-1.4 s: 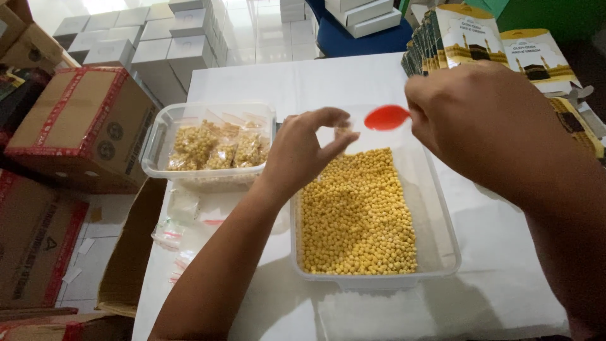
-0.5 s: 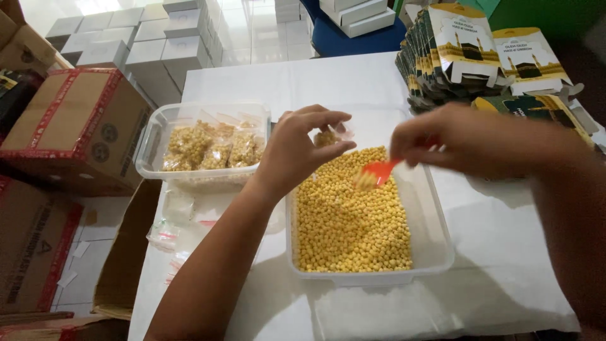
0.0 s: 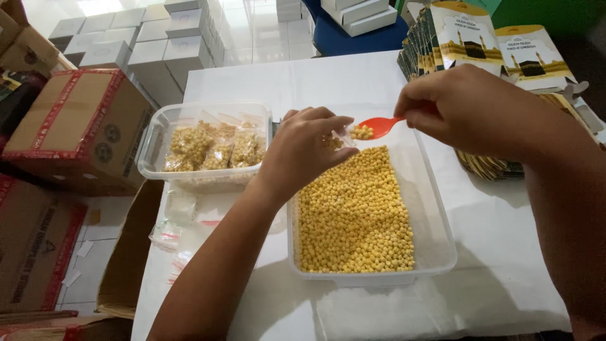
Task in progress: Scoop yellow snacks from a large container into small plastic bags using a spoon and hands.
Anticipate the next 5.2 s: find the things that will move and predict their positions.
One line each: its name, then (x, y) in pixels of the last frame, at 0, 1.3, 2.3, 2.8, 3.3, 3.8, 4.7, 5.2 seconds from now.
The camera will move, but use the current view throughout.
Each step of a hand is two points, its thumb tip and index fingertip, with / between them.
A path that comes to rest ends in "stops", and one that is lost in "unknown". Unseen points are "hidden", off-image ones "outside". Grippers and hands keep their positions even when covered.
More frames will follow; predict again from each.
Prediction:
orange plastic spoon: (384, 124) (361, 215) (356, 203) stops
small clear zip bag: (336, 139) (337, 149) (353, 137) (353, 143) (351, 134) (279, 82) hidden hidden
small clear zip bag: hidden hidden hidden hidden hidden hidden (243, 261) (263, 182)
left hand: (356, 152)/(353, 122) (356, 139)/(335, 137) (348, 122)/(344, 124) (349, 126)/(346, 129) (360, 134)/(344, 122) (281, 89)/(283, 86) (247, 268)/(248, 268) (266, 184)/(248, 184)
right hand: (408, 116)/(401, 122) (374, 201)/(372, 207) (359, 122)/(362, 130) (354, 129)/(360, 134) (367, 118)/(365, 125) (359, 117)/(361, 127) (355, 137)/(362, 141) (354, 147)/(360, 145)

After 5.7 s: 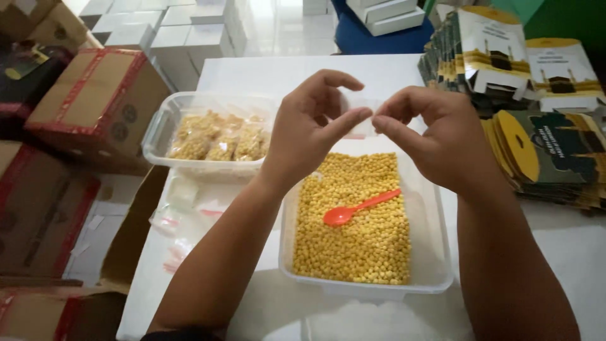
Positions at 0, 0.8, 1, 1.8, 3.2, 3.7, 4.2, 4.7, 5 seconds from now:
orange plastic spoon: (356, 209) (356, 209) (356, 209) (356, 209) (356, 209) (356, 209) (356, 209) (356, 209) (351, 228)
small clear zip bag: (362, 114) (362, 132) (360, 133) (356, 134) (372, 133) (367, 142) (364, 147) (354, 136) (352, 135)
left hand: (371, 112)/(360, 93) (360, 125)/(346, 148) (358, 128)/(349, 137) (352, 129)/(344, 137) (372, 156)/(375, 111) (374, 159)/(374, 125) (371, 159)/(373, 133) (363, 153)/(361, 123) (362, 148)/(358, 119)
right hand: (374, 119)/(377, 125) (357, 143)/(362, 145) (363, 134)/(363, 137) (359, 133)/(365, 140) (371, 132)/(383, 152) (356, 136)/(394, 157) (367, 142)/(395, 158) (373, 188)/(370, 188) (368, 214)/(368, 210)

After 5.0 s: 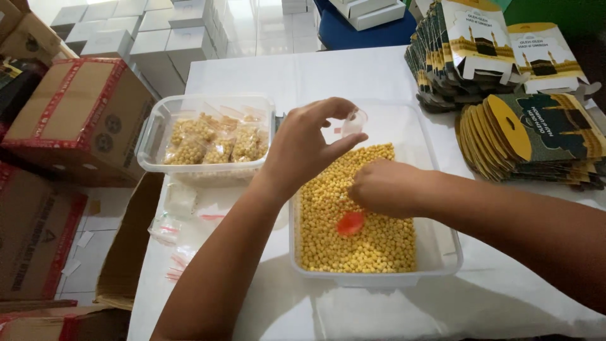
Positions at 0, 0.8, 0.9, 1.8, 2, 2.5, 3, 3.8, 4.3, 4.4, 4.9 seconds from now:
orange plastic spoon: (353, 220) (350, 225) (351, 225) (407, 128) (406, 129) (379, 140) (413, 113) (353, 216) (412, 126) (411, 121) (404, 121)
small clear zip bag: (351, 125) (348, 125) (348, 124) (353, 142) (349, 142) (350, 145) (351, 124) (347, 114) (347, 136) stops
left hand: (362, 137)/(355, 109) (362, 138)/(353, 109) (364, 136)/(354, 108) (373, 158)/(365, 133) (373, 159)/(364, 132) (373, 161)/(367, 139) (365, 136)/(353, 114) (364, 126)/(351, 103) (370, 150)/(359, 127) stops
right hand: (369, 204)/(368, 200) (364, 213)/(363, 219) (364, 213)/(364, 220) (432, 121)/(437, 121) (425, 122)/(432, 126) (395, 129)/(404, 142) (453, 102)/(463, 125) (368, 202)/(369, 209) (435, 119)/(445, 127) (431, 115)/(439, 116) (418, 114)/(435, 118)

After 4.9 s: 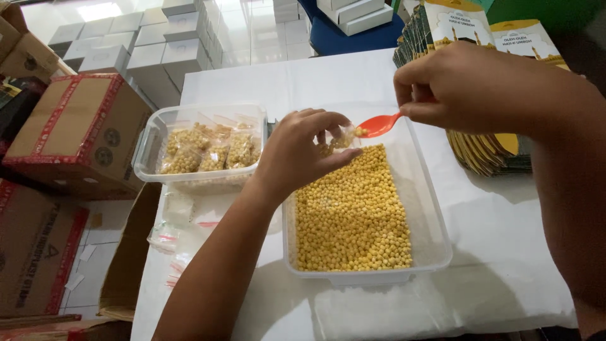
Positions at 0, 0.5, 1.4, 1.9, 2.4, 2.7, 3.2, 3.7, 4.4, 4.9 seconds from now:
orange plastic spoon: (386, 122) (387, 112) (368, 179) (392, 118) (386, 116) (383, 121) (371, 175) (348, 217) stops
small clear zip bag: (338, 141) (334, 122) (329, 126) (331, 136) (333, 137) (332, 138) (333, 124) (325, 136) (338, 128) (343, 131)
left hand: (361, 154)/(347, 130) (340, 115)/(335, 103) (349, 131)/(337, 116) (358, 150)/(346, 124) (355, 148)/(345, 122) (355, 148)/(344, 124) (350, 128)/(331, 115) (347, 131)/(323, 118) (335, 108)/(329, 111) (336, 114)/(334, 114)
right hand: (402, 115)/(419, 118) (431, 100)/(433, 124) (386, 173)/(393, 178) (419, 110)/(422, 111) (411, 109)/(417, 112) (403, 111)/(414, 118) (393, 167)/(396, 174) (339, 133)/(340, 130) (353, 109)/(353, 111) (352, 113)/(358, 118)

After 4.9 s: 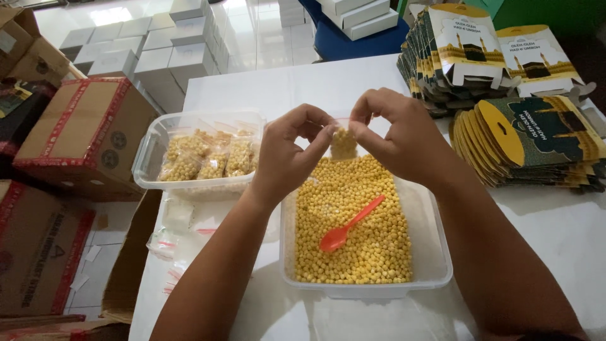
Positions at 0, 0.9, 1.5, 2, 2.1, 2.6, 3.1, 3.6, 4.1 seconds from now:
small clear zip bag: (344, 140) (333, 134) (216, 158) stops
small clear zip bag: hidden hidden hidden (239, 261) (238, 265) (242, 242) (355, 117) (350, 125) (348, 138)
left hand: (335, 126)/(333, 125) (335, 144)/(327, 107) (151, 211)/(180, 201) (238, 272)/(233, 253) (242, 271)/(242, 261) (242, 249)/(214, 249) (369, 130)/(330, 139) (360, 147)/(327, 148) (347, 134)/(336, 155)
right hand: (352, 124)/(358, 130) (351, 124)/(351, 126) (335, 151)/(346, 152) (342, 148)/(348, 149) (342, 153)/(349, 152) (340, 154)/(348, 152) (348, 136)/(367, 134) (359, 126)/(362, 133) (343, 153)/(356, 154)

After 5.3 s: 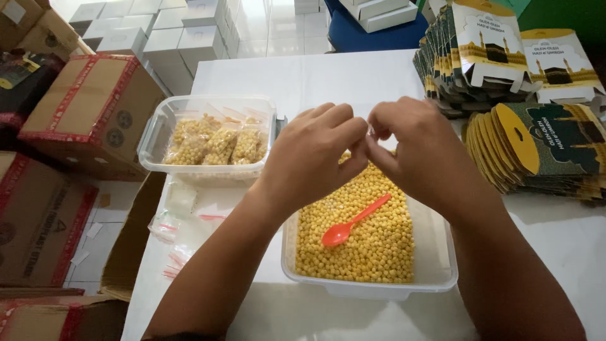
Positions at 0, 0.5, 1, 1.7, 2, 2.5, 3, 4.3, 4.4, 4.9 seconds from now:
orange plastic spoon: (351, 224) (351, 224) (351, 224) (351, 224) (351, 224) (351, 224) (335, 214) (375, 180) (394, 158) (402, 136)
small clear zip bag: (365, 142) (368, 143) (367, 147) (366, 152) (365, 142) (356, 130) (349, 130) (346, 137) (346, 141) (350, 147)
left hand: (365, 140)/(356, 142) (374, 152)/(375, 125) (382, 153)/(377, 128) (384, 151)/(376, 139) (382, 154)/(369, 129) (372, 147)/(366, 113) (365, 145)/(357, 116) (364, 150)/(359, 124) (362, 154)/(360, 127) (370, 166)/(366, 136)
right hand: (366, 139)/(376, 142) (362, 135)/(384, 150) (369, 139)/(382, 151) (365, 142)/(381, 154) (373, 140)/(393, 153) (386, 169)/(381, 174) (364, 207)/(366, 207) (393, 173)/(393, 182) (414, 150)/(420, 162) (433, 129)/(443, 135)

